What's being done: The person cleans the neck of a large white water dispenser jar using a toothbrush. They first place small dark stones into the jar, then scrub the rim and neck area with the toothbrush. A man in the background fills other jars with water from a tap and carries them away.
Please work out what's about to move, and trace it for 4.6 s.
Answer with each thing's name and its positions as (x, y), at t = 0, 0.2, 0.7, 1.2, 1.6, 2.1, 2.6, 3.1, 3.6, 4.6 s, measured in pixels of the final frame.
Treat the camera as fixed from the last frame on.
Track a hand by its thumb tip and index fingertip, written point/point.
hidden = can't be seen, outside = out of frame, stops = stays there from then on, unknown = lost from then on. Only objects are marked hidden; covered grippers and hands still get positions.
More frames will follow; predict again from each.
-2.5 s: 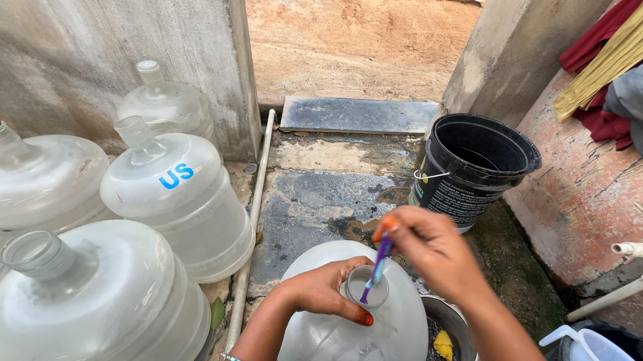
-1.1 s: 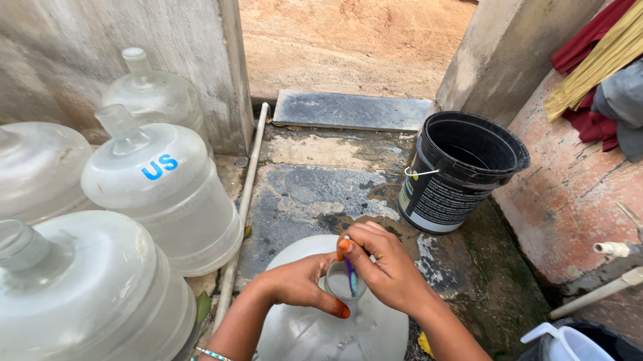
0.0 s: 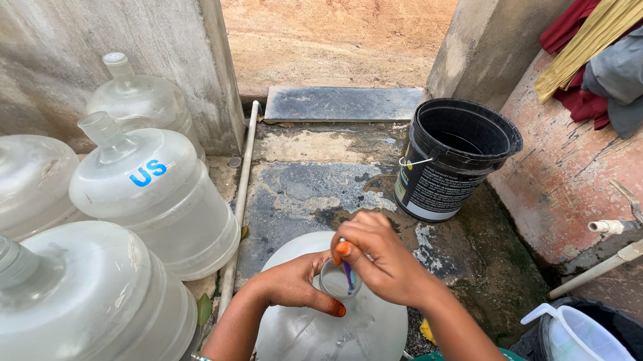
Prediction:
purple and teal toothbrush: (348, 273) (386, 273) (360, 282) (358, 277) (329, 275) (330, 243) (348, 255) (332, 265) (377, 238) (362, 247)
left hand: (338, 315)/(355, 274) (335, 318)/(354, 278) (335, 316)/(356, 275) (334, 316)/(355, 272) (336, 316)/(350, 278) (343, 315)/(353, 261) (348, 298)/(343, 254) (341, 301)/(351, 257) (336, 300)/(352, 261) (326, 293)/(353, 257)
right hand: (342, 242)/(344, 257) (426, 256)/(405, 272) (378, 270)/(372, 285) (362, 259)/(359, 271) (331, 254)/(336, 261) (329, 240)/(336, 249) (345, 222)/(343, 236) (331, 237)/(336, 249) (403, 198)/(384, 216) (371, 213)/(363, 233)

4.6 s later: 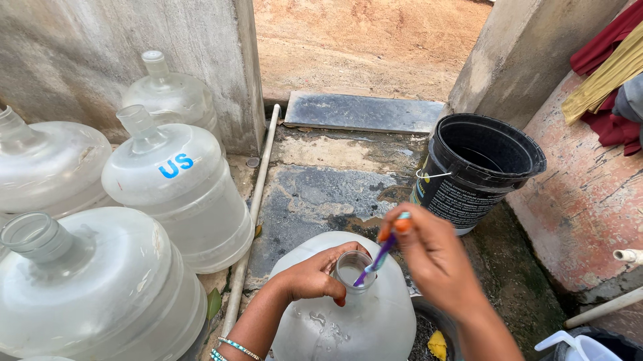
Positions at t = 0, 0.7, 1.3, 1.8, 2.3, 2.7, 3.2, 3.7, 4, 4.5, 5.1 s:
purple and teal toothbrush: (382, 256) (391, 257) (376, 255) (369, 258) (373, 257) (385, 250) (389, 251) (365, 261) (351, 270) (363, 261) (354, 272)
left hand: (339, 299)/(368, 266) (337, 299)/(366, 265) (339, 299)/(367, 262) (335, 293)/(366, 255) (333, 290)/(364, 264) (339, 290)/(366, 262) (362, 296)/(370, 265) (369, 301)/(362, 253) (356, 304)/(367, 262) (355, 306)/(369, 270) (355, 305)/(368, 269)
right hand: (394, 224)/(383, 243) (417, 225)/(401, 242) (390, 222)/(380, 235) (379, 233)/(375, 236) (386, 232)/(379, 235) (407, 218)/(391, 225) (410, 219)/(390, 234) (371, 230)/(364, 247) (352, 233)/(353, 250) (376, 227)/(368, 244) (355, 240)/(356, 254)

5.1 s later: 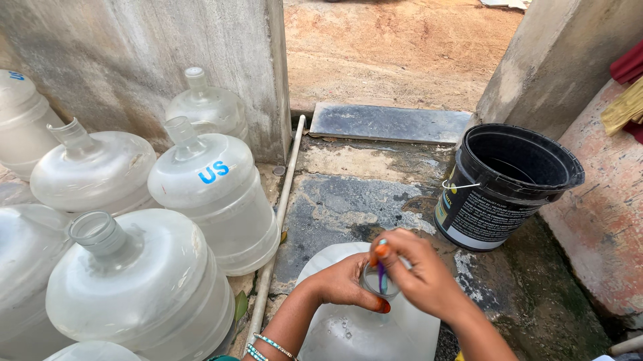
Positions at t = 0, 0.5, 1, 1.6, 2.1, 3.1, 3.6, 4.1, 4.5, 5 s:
purple and teal toothbrush: (383, 277) (392, 271) (405, 264) (393, 269) (399, 269) (418, 268) (418, 267) (393, 276) stops
left hand: (383, 310)/(394, 276) (380, 312)/(392, 278) (378, 310)/(392, 278) (379, 310)/(392, 277) (382, 313)/(395, 280) (379, 312)/(392, 281) (380, 310)/(395, 279) (383, 312)/(397, 280) (390, 312)/(397, 275) (393, 311)/(399, 260)
right hand: (384, 246)/(384, 260) (401, 240)/(393, 256) (420, 235)/(406, 254) (393, 243)/(392, 261) (410, 242)/(399, 263) (446, 243)/(422, 263) (442, 237)/(421, 257) (388, 239)/(388, 265) stops

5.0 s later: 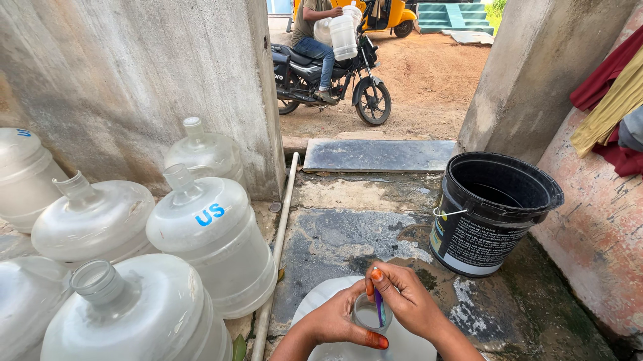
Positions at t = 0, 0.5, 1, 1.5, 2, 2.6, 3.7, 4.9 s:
purple and teal toothbrush: (380, 308) (379, 310) (380, 309) (379, 310) (379, 309) (378, 300) (401, 286) (414, 279)
large translucent white water jar: (364, 339) (363, 340) (364, 339) (363, 339) (363, 339) (361, 325) (366, 324) (367, 348)
left hand: (382, 342)/(387, 290) (379, 341)/(372, 295) (378, 341)/(373, 294) (378, 342)/(374, 294) (380, 340)/(378, 291) (394, 332)/(373, 285) (383, 339)/(387, 300) (379, 354)/(385, 301)
right hand: (374, 270)/(375, 295) (373, 273)/(374, 297) (375, 272)/(375, 296) (373, 273)/(374, 297) (373, 272)/(374, 296) (370, 268)/(372, 288) (422, 252)/(406, 262) (438, 244)/(423, 255)

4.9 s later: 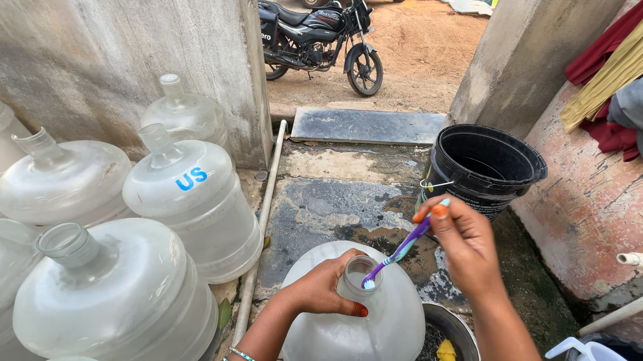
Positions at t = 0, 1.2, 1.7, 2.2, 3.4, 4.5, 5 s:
purple and teal toothbrush: (404, 247) (370, 264) (367, 270) (369, 269) (369, 275) (369, 285) (362, 272)
large translucent white water jar: (353, 311) (352, 308) (350, 311) (350, 309) (343, 286) (363, 338) (342, 304)
left hand: (365, 317)/(372, 267) (369, 288)/(371, 267) (369, 295)/(369, 271) (372, 297)/(370, 275) (368, 290)/(373, 264) outside/(383, 296) (377, 279)/(354, 253)
right hand: (432, 212)/(414, 223) (372, 227)/(370, 242) (365, 230)/(367, 248) (369, 231)/(372, 250) (367, 246)/(371, 265) (373, 256)/(369, 266) (365, 249)/(359, 261)

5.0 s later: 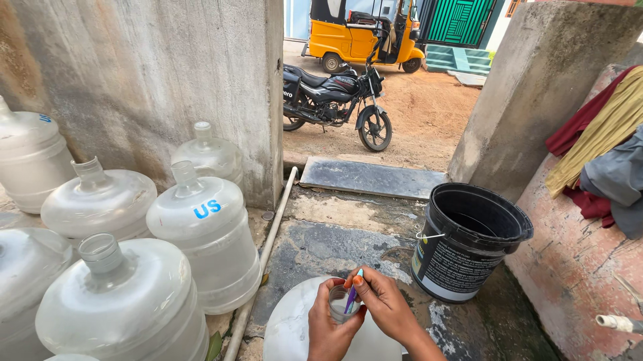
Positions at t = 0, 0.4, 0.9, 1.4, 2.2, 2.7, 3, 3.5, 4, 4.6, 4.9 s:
purple and teal toothbrush: (352, 299) (351, 298) (361, 279) (371, 282) (357, 297) (352, 298) (377, 282) (390, 283) (388, 286) (382, 294) (364, 303)
large translucent white water jar: (333, 329) (337, 321) (331, 315) (329, 312) (332, 316) (330, 323) (330, 328) stops
left hand: (366, 308)/(346, 283) (364, 322)/(364, 286) (361, 314)/(362, 283) (360, 309)/(353, 286) (361, 312)/(357, 288) (355, 320)/(354, 291) (347, 324)/(355, 299) (347, 328)/(358, 305) (347, 334)/(358, 310) (347, 337)/(360, 315) (347, 340)/(363, 311)
right hand: (355, 277)/(350, 290) (361, 273)/(353, 287) (380, 247)/(369, 262) (394, 253)/(377, 268) (372, 264)/(360, 279) (374, 259)/(362, 273) (412, 250)/(394, 260) (419, 250)/(400, 264) (416, 255)/(399, 264) (405, 260)/(393, 280) (376, 270)/(369, 285)

